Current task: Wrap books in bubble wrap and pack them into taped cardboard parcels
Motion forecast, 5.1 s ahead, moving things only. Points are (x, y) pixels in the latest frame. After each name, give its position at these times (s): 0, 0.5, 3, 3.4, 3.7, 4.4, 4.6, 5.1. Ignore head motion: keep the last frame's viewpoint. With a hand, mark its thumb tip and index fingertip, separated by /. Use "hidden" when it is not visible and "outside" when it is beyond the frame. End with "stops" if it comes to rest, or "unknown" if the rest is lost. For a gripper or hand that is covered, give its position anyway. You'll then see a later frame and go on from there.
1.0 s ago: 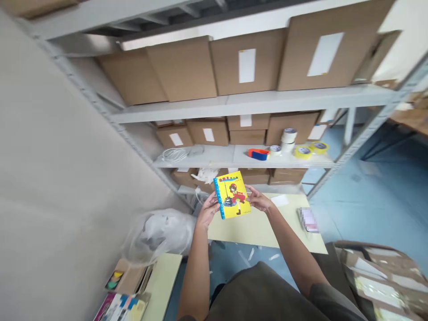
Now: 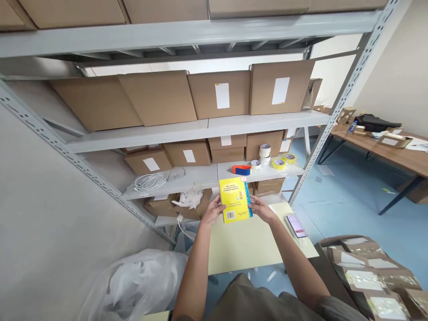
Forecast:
yellow book with blue spine: (235, 199) (234, 192) (211, 225) stops
orange and blue tape dispenser: (241, 169) (241, 169) (241, 169) (241, 169) (240, 169) (242, 214) (258, 228) (280, 239)
left hand: (227, 206)/(226, 193) (240, 205)/(236, 195) (214, 206)/(215, 203) (228, 191)/(228, 187) (226, 194)/(225, 191) (218, 218)/(219, 215) (224, 224)/(225, 220) (245, 228)/(244, 225)
right hand: (249, 205)/(246, 196) (238, 212)/(235, 200) (234, 208)/(232, 202) (247, 179)/(244, 172) (243, 173)/(242, 172) (247, 220)/(245, 221) (261, 233)/(259, 235) (286, 243)/(281, 237)

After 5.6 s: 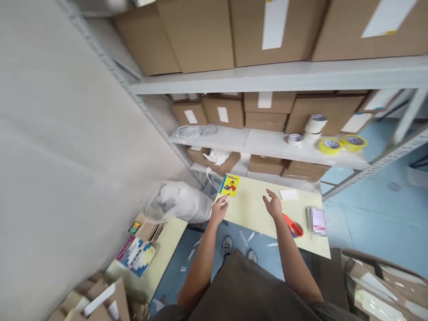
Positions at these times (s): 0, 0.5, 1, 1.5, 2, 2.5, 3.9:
translucent white wrap sheet: hidden hidden hidden hidden (170, 206) (162, 203) (240, 197)
left hand: (229, 202)/(229, 197) (185, 225)/(183, 220) (168, 215)/(168, 211) (164, 207)/(164, 205) (161, 213)/(163, 209) (159, 211)/(158, 208) (223, 192)/(226, 194)
right hand: (265, 197)/(266, 191) (211, 207)/(207, 200) (190, 202)/(188, 196) (178, 201)/(177, 194) (173, 199)/(170, 199) (166, 202)/(167, 204) (265, 194)/(260, 194)

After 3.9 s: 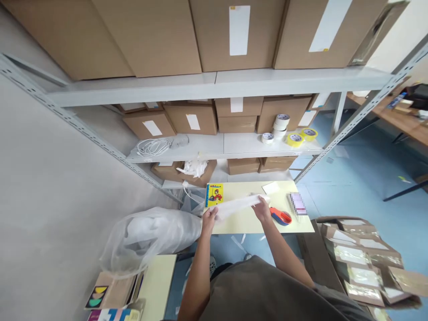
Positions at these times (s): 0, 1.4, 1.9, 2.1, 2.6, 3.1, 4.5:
yellow book with blue spine: (215, 194) (215, 194) (215, 194) (215, 194) (215, 194) (215, 194) (226, 203)
translucent white wrap sheet: (235, 206) (229, 200) (238, 206) (239, 206) (241, 205) stops
left hand: (217, 206)/(218, 207) (208, 197)/(206, 199) (230, 210)/(230, 211) (230, 212)/(231, 208) (232, 220)/(232, 211) (231, 219)/(232, 211) (217, 211)/(217, 212)

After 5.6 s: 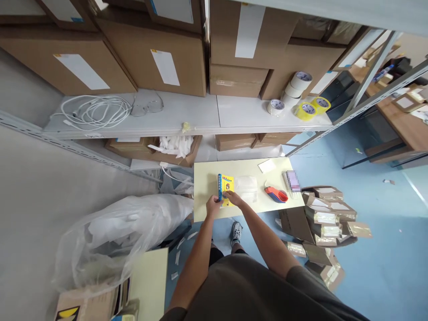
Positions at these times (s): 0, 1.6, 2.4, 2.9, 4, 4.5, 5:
yellow book with blue spine: (226, 189) (214, 180) (210, 181) stops
translucent white wrap sheet: (242, 189) (214, 180) (209, 181) stops
left hand: (223, 201)/(220, 200) (214, 197)/(216, 192) (201, 192)/(201, 182) (174, 263)/(157, 256) outside outside outside

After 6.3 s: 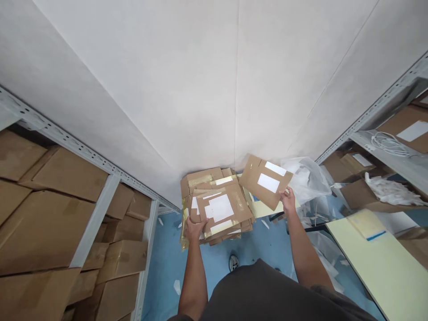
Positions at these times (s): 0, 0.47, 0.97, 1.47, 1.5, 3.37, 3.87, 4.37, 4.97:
small cardboard box with white labels: (265, 181) (241, 193) (261, 196) (363, 212) (370, 215) outside outside outside outside
right hand: (279, 192)/(283, 188) (265, 195)/(265, 189) (290, 203)/(286, 191) (407, 244)/(403, 229) (416, 249)/(412, 235) unknown

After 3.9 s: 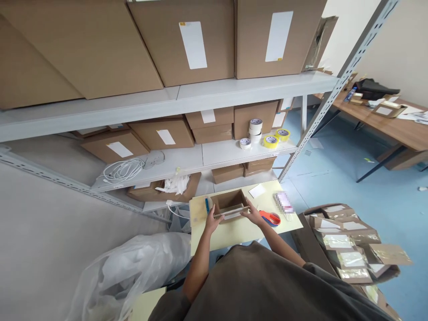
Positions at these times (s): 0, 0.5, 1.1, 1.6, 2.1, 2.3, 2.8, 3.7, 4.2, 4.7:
orange and blue tape dispenser: (270, 218) (270, 218) (270, 218) (270, 218) (270, 218) (270, 218) (267, 216) (250, 199) (249, 206) (243, 212)
small cardboard box with white labels: (230, 206) (228, 207) (228, 209) (228, 213) (230, 206) (231, 205) (231, 207) (238, 212) (239, 217) hidden
left hand: (224, 215)/(216, 203) (223, 212)/(218, 207) (221, 208)/(218, 201) (220, 214)/(218, 208) (225, 208)/(219, 200) (224, 207)/(219, 200) (224, 210)/(219, 204) (230, 211)/(225, 204) (232, 217)/(228, 208) unknown
right hand: (242, 213)/(243, 200) (239, 210)/(240, 205) (239, 208)/(242, 199) (239, 216)/(243, 205) (239, 208)/(244, 199) (245, 206)/(248, 198) (266, 222)/(267, 219) (253, 204)/(251, 201) (250, 212)/(249, 210) (246, 217)/(243, 214)

